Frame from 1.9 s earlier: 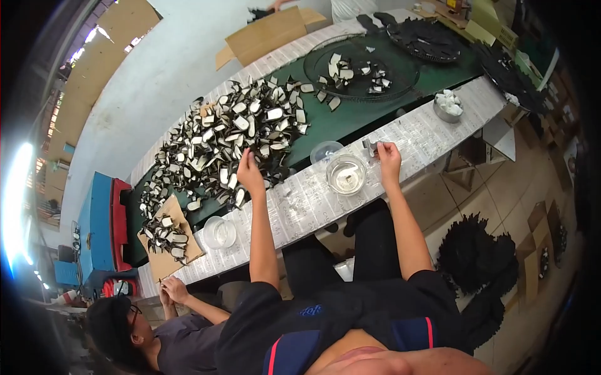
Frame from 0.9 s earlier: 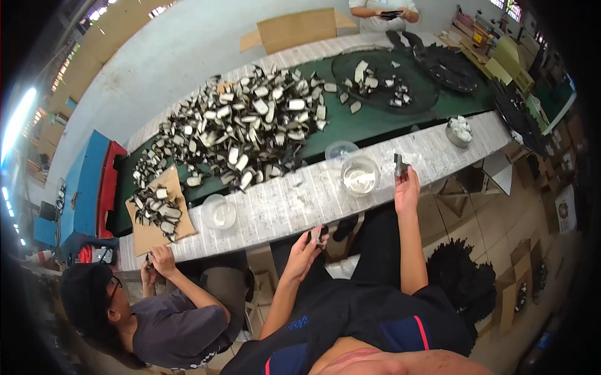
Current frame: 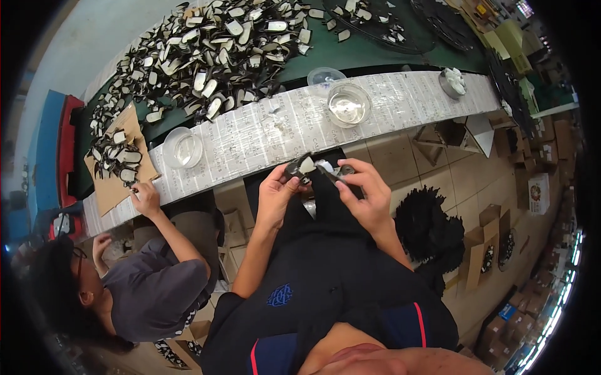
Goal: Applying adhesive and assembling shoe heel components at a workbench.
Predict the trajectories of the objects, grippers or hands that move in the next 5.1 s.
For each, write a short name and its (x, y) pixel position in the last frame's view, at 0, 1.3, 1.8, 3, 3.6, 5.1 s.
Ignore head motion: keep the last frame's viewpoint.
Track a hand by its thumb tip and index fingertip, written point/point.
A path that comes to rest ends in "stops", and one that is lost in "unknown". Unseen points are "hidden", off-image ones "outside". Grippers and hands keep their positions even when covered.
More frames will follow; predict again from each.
metal clip tool with white pad: (333, 172) (324, 161) (325, 158) (342, 149) (325, 155) (340, 147)
black and cream heel piece: (300, 168) (305, 156) (307, 159) (309, 160) (309, 163) (311, 156)
left hand: (297, 175)/(301, 166) (302, 163)/(304, 160) (303, 166)/(306, 162) (300, 166)/(308, 164) (305, 168)/(310, 166) (299, 163)/(307, 162)
right hand: (342, 183)/(347, 177) (331, 175)/(336, 167) (331, 170)/(335, 161) (346, 157)/(351, 152) (330, 167)/(334, 158) (342, 161)/(348, 154)

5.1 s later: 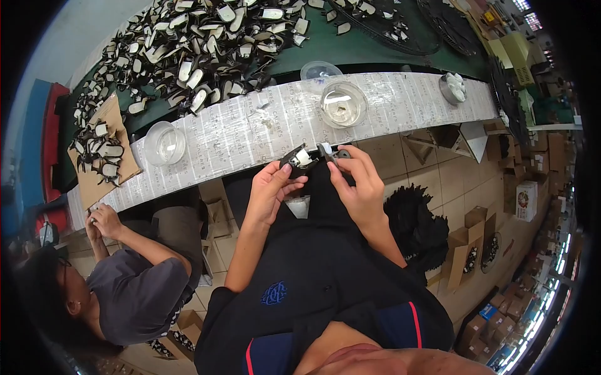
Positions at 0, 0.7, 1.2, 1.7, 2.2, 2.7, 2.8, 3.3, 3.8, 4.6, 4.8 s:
metal clip tool with white pad: (332, 154) (336, 153) (367, 171) (349, 226) (315, 175) (349, 170) (372, 163) (429, 170) (408, 161) (340, 157) (339, 156)
black and cream heel piece: (299, 159) (298, 160) (262, 207) (274, 196) (299, 161) (311, 140) (319, 117) hidden hidden hidden hidden
black and cream heel piece: hidden hidden hidden hidden hidden hidden hidden hidden (257, 41) (308, 149) (311, 149)
left hand: (286, 167)/(295, 165) (285, 166)/(293, 166) (262, 219)/(279, 195) (273, 209)/(279, 185) (290, 173)/(294, 158) (304, 146)/(310, 138) (308, 124)/(315, 118) (283, 35)/(273, 26) (256, 49)/(255, 42) (304, 155)/(306, 144) (311, 156)/(313, 146)
right hand: (332, 168)/(339, 163) (339, 167)/(346, 161) (374, 180)/(380, 178) (351, 241)/(366, 236) (322, 194)/(328, 185) (354, 185)/(366, 176) (375, 178)/(388, 172) (430, 179)/(436, 180) (409, 169)/(414, 169) (342, 174)/(343, 159) (340, 172)/(341, 159)

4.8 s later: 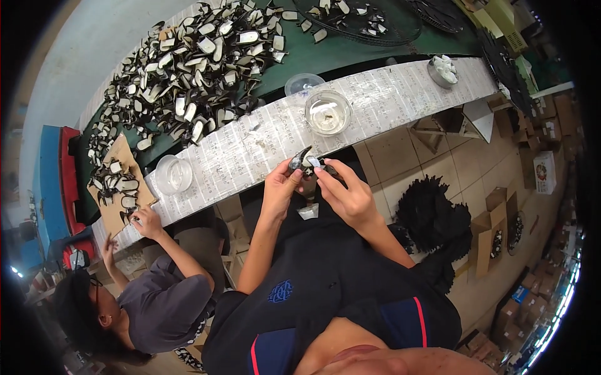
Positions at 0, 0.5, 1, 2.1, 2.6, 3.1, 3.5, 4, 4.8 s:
metal clip tool with white pad: (321, 166) (320, 168) (321, 173) (323, 167) (338, 159) (325, 165) (322, 169) (327, 164) (331, 161)
right hand: (325, 181)/(322, 169) (325, 185)/(324, 172) (328, 186)/(326, 173) (330, 179)/(327, 166) (345, 168)/(345, 155) (335, 173)/(335, 159) (333, 175)/(331, 162) (336, 175)/(335, 161) (336, 174)/(337, 160)

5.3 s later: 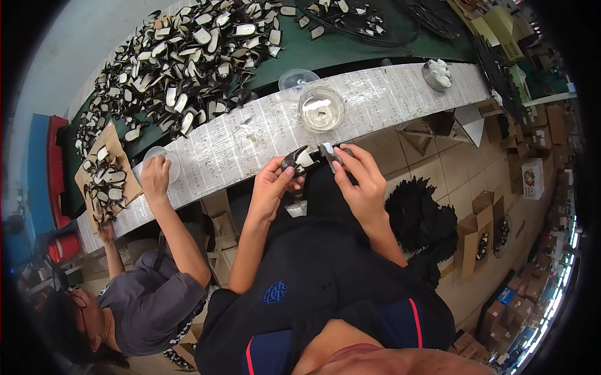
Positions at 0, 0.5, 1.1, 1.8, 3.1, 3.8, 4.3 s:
metal clip tool with white pad: (332, 154) (316, 168) (355, 106) (349, 97) (346, 95) (348, 94) (361, 125)
black and cream heel piece: (299, 160) (299, 162) (270, 188) (305, 33) hidden hidden hidden
black and cream heel piece: hidden hidden hidden hidden (200, 76) (212, 159) (250, 157)
left hand: (291, 167)/(295, 161) (294, 168)/(300, 160) (273, 185)/(286, 174) (289, 36)/(299, 38) (197, 71)/(203, 76) (217, 161)/(206, 148) (245, 164)/(243, 149)
right hand: (339, 165)/(341, 150) (323, 182)/(321, 168) (370, 112)/(368, 102) (362, 101)/(359, 94) (358, 98)/(355, 92) (360, 98)/(358, 93) (370, 115)/(365, 109)

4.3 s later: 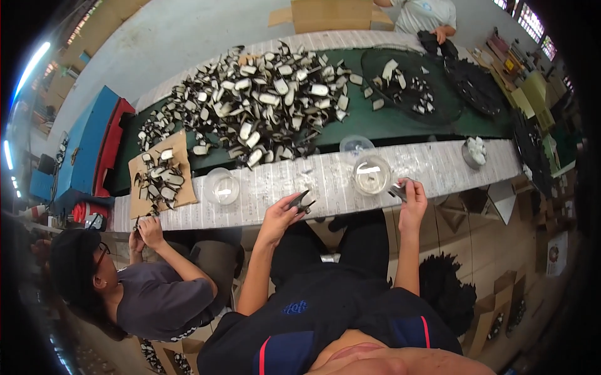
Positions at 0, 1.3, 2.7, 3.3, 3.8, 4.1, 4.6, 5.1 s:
metal clip tool with white pad: (399, 191) (348, 215) (351, 217) (357, 210) (369, 207) (362, 212) (351, 213) (360, 208)
black and cream heel piece: (301, 202) (335, 209) (337, 211) (341, 213) (341, 211) (340, 212) (338, 209) (339, 207)
left hand: (296, 208)/(297, 195) (334, 217)/(336, 202) (335, 218)/(338, 203) (337, 219)/(340, 204) (331, 214)/(338, 203) (329, 214)/(337, 204) (330, 212)/(337, 202) (329, 208)/(337, 200)
right hand: (408, 184)/(405, 178) (348, 230)/(351, 220) (352, 230)/(355, 220) (359, 222)/(363, 212) (371, 219)/(376, 209) (367, 221)/(371, 212) (354, 225)/(358, 215) (362, 220)/(367, 210)

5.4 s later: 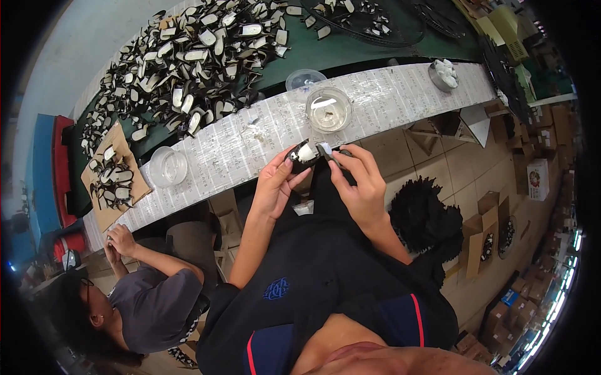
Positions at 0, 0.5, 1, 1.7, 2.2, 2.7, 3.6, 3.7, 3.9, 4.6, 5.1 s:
metal clip tool with white pad: (330, 153) (335, 147) (363, 95) (355, 87) stops
black and cream heel piece: (302, 156) (300, 156) (285, 172) (309, 18) hidden hidden hidden hidden hidden hidden hidden
black and cream heel piece: hidden hidden hidden hidden hidden hidden hidden hidden hidden (225, 78) (217, 99)
left hand: (288, 159)/(297, 147) (286, 160)/(295, 148) (273, 177)/(293, 151) (306, 14)/(311, 16) unknown
right hand: (336, 166)/(340, 154) (340, 160)/(345, 149) (375, 97)/(373, 93) (368, 89)/(365, 86) (375, 90)/(371, 86) (367, 87)/(364, 85) (370, 86)/(367, 85) stops

